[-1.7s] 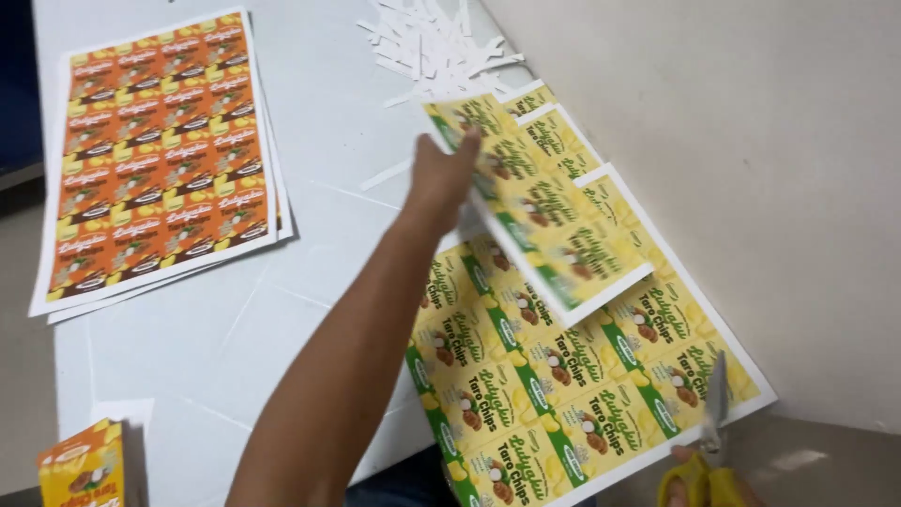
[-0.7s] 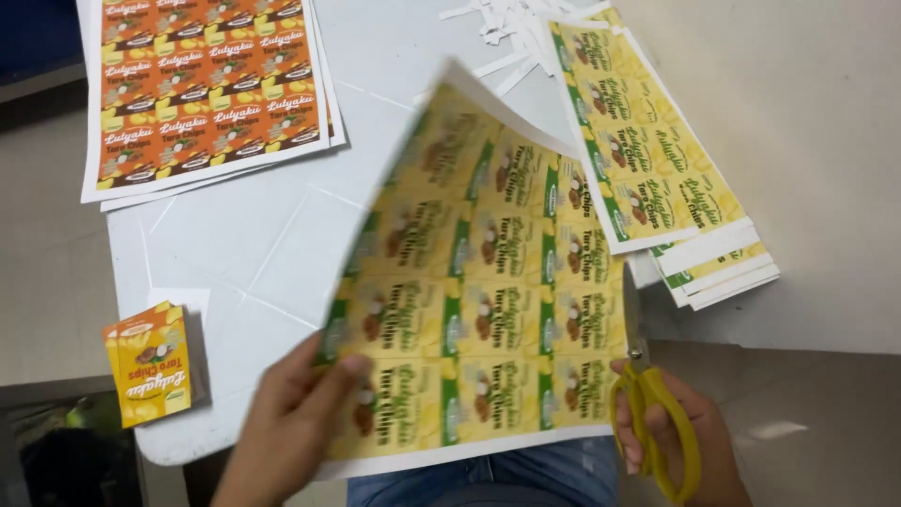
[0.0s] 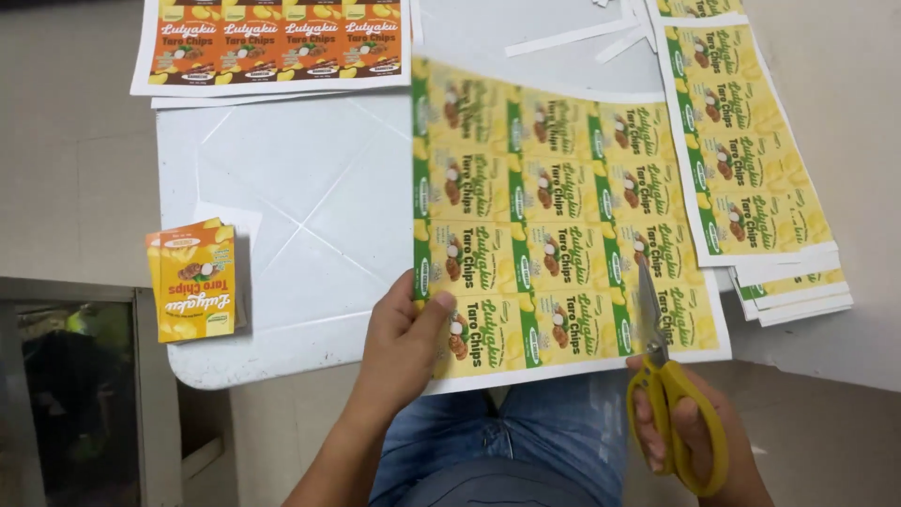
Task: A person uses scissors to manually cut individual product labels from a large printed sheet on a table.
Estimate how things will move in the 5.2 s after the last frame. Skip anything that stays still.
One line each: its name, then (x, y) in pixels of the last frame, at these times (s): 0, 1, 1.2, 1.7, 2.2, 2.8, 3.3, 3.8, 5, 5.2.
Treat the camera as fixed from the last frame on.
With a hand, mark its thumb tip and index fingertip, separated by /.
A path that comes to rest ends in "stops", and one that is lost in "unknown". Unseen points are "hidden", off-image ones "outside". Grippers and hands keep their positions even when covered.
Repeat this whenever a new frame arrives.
yellow-handled scissors: (659, 366) (582, 432) (576, 449) (552, 415) stops
yellow-green label sheet: (563, 232) (534, 214) (544, 207) (540, 215) (548, 213) (549, 213) (536, 211) (543, 204) stops
left hand: (446, 294)/(454, 273) (433, 294)/(434, 268) (445, 289)/(444, 266) (441, 298)/(438, 266) (438, 300)/(438, 271) (438, 299)/(438, 271) (424, 268)/(412, 233) (416, 257)/(409, 231) stops
right hand: (679, 398)/(626, 362) (608, 467)/(559, 427) (604, 494)/(546, 451) (569, 460)/(526, 410) (567, 462)/(524, 409) (551, 457)/(521, 410) (550, 450)/(525, 402) (555, 449)/(526, 405) (548, 457)/(528, 406) (548, 455)/(528, 405)

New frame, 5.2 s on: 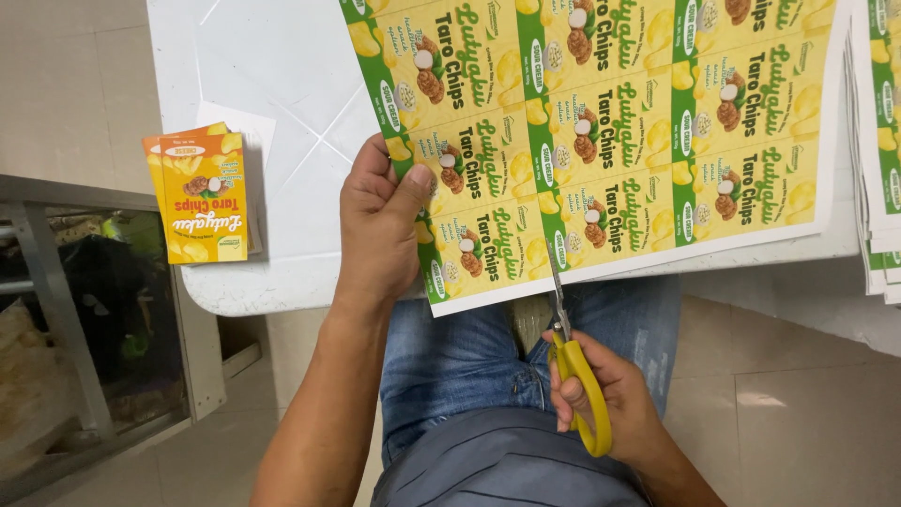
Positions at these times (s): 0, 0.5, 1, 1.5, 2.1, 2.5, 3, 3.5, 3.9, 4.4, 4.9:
yellow-handled scissors: (565, 342) (566, 324) (563, 324) (560, 323) (569, 324) (570, 326) (573, 321) (577, 346) (594, 351) (616, 346) (626, 406)
yellow-green label sheet: (602, 99) (616, 92) (613, 92) (610, 89) (629, 94) (627, 96) (627, 98) (638, 127) (655, 119) (661, 137) (654, 199)
left hand: (431, 169)/(422, 132) (430, 173)/(425, 134) (429, 172)/(424, 131) (427, 171)/(423, 131) (436, 181)/(434, 137) (437, 183)/(435, 140) (439, 186)/(437, 141) (456, 190)/(460, 150) (472, 188)/(476, 149) (476, 209)/(482, 170) (496, 197)/(494, 158)
right hand: (562, 386)/(544, 333) (569, 361)/(535, 310) (563, 364)/(537, 312) (560, 364)/(535, 312) (566, 354)/(538, 331) (565, 358)/(540, 330) (572, 352)/(549, 350) (565, 365)/(568, 343) (583, 367)/(582, 305) (593, 350)/(565, 301) (599, 400)/(576, 348)

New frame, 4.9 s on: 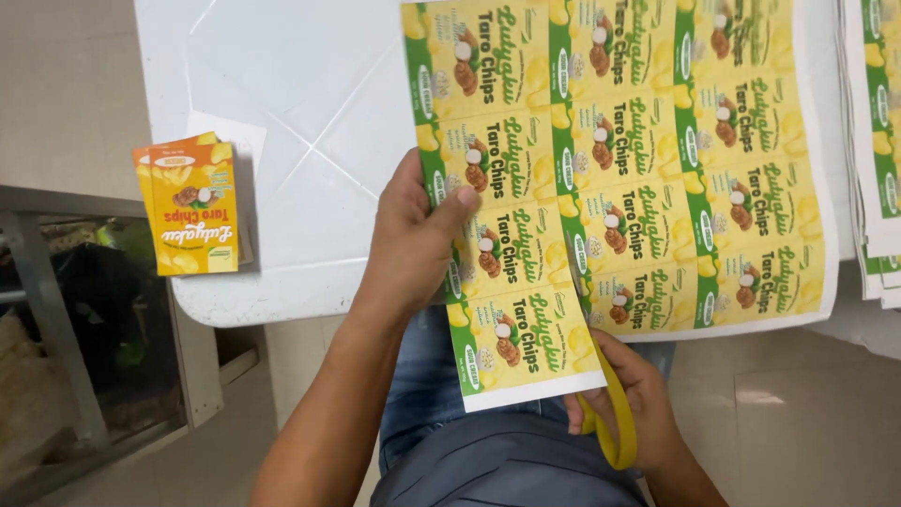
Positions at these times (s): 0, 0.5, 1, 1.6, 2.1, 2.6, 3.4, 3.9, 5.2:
yellow-handled scissors: (610, 380) (593, 374) (591, 374) (587, 356) (584, 351) (587, 354) (575, 313) (575, 315) (568, 291)
yellow-green label sheet: (626, 180) (629, 177) (628, 180) (623, 180) (622, 177) (624, 179) (615, 170) (615, 172) (618, 159)
left hand: (473, 187)/(468, 147) (455, 192)/(446, 144) (456, 192)/(450, 148) (453, 188)/(446, 145) (453, 190)/(446, 146) (456, 192)/(449, 151) (446, 195)/(439, 152) stops
right hand: (584, 377)/(558, 328) (570, 382)/(546, 330) (568, 386)/(550, 326) (559, 367)/(548, 308) (554, 374)/(548, 309) (560, 371)/(551, 310) (573, 322)/(544, 281) (581, 331)/(545, 281) (559, 310)/(540, 260)

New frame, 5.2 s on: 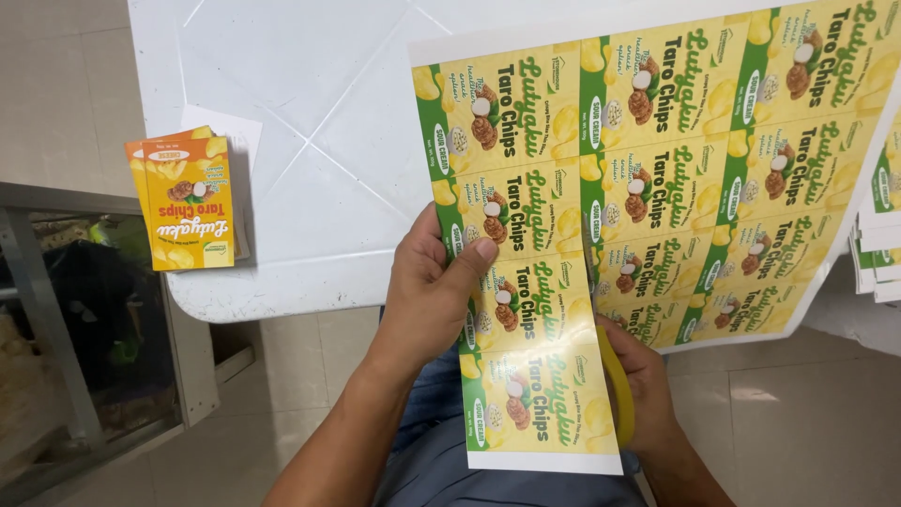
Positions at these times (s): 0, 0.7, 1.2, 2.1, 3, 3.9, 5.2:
yellow-handled scissors: (607, 349) (608, 332) (607, 320) (605, 312) (600, 336) (602, 342) (602, 333)
yellow-green label sheet: (669, 218) (673, 223) (675, 217) (679, 221) (677, 254) stops
left hand: (493, 242)/(490, 201) (495, 244)/(496, 202) (496, 243)/(497, 201) (499, 228)/(481, 187) (502, 237)/(508, 214) (503, 241)/(507, 224) (503, 247)/(509, 233)
right hand: (596, 367)/(579, 313) (587, 351)/(571, 303) (589, 338)/(567, 290) (592, 340)/(573, 288) (583, 359)/(564, 308) (576, 368)/(575, 313) (577, 359)/(579, 299)

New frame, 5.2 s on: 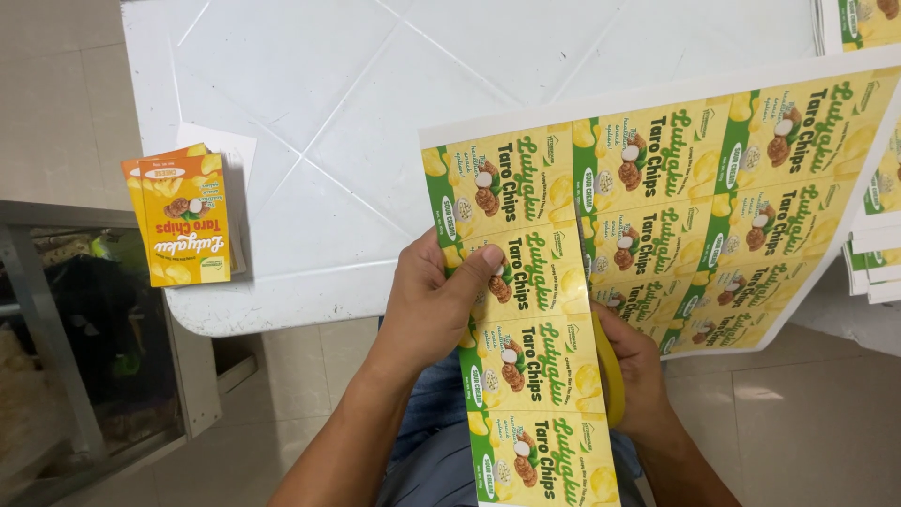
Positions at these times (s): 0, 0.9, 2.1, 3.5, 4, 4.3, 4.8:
yellow-handled scissors: (598, 330) (600, 312) (605, 297) (602, 272) (582, 240) (592, 222) (613, 208)
yellow-green label sheet: (676, 253) (681, 243) (694, 236) (702, 223) (700, 211) (693, 241) (776, 274)
yellow-green label strip: hidden hidden hidden (533, 332) (496, 324) (463, 232) (672, 33)
left hand: (497, 250)/(503, 234) (500, 260)/(508, 241) (507, 272)/(515, 252) (513, 265)/(520, 273) (478, 249)/(483, 247) (458, 190)/(453, 186) outside
right hand: (575, 357)/(575, 296) (567, 343)/(564, 282) (571, 322)/(569, 262) (582, 289)/(563, 240) (574, 262)/(547, 247) (595, 228)/(561, 233) (594, 224)/(582, 233)

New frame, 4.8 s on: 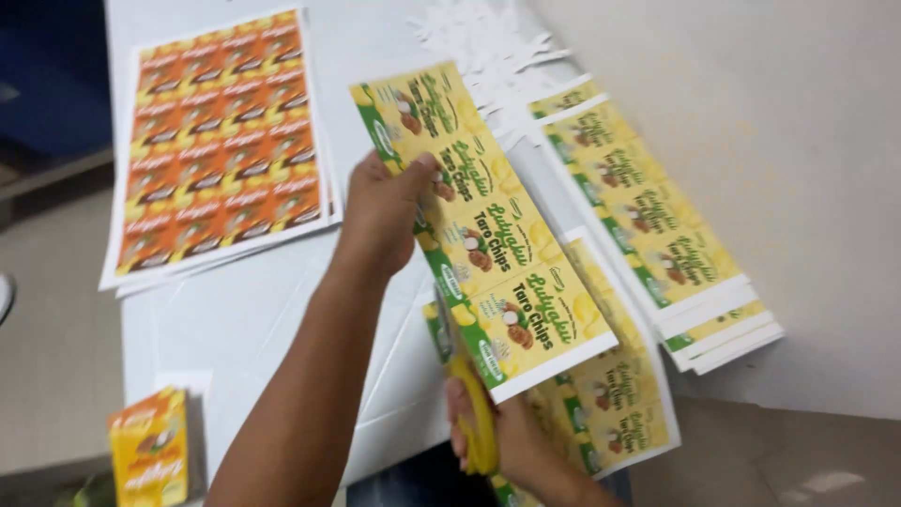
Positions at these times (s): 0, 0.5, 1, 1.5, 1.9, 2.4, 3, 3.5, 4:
yellow-handled scissors: (462, 369) (472, 394) (487, 384) outside (497, 500) (471, 481) (474, 478) (481, 476) (482, 477)
yellow-green label sheet: (591, 387) (578, 369) (569, 382) (369, 319) stops
yellow-green label strip: (481, 232) (639, 219) stops
left hand: (431, 157)/(428, 152) (526, 312)/(513, 320) (517, 458)/(520, 459) (332, 381)/(334, 364) (322, 373)/(322, 348) (326, 375)/(325, 355) stops
right hand: (448, 386)/(447, 394) (461, 386)/(450, 410) (496, 408)/(464, 394) outside/(513, 501) outside/(480, 488) outside/(458, 472) outside/(461, 472) outside/(468, 470) outside/(469, 471)

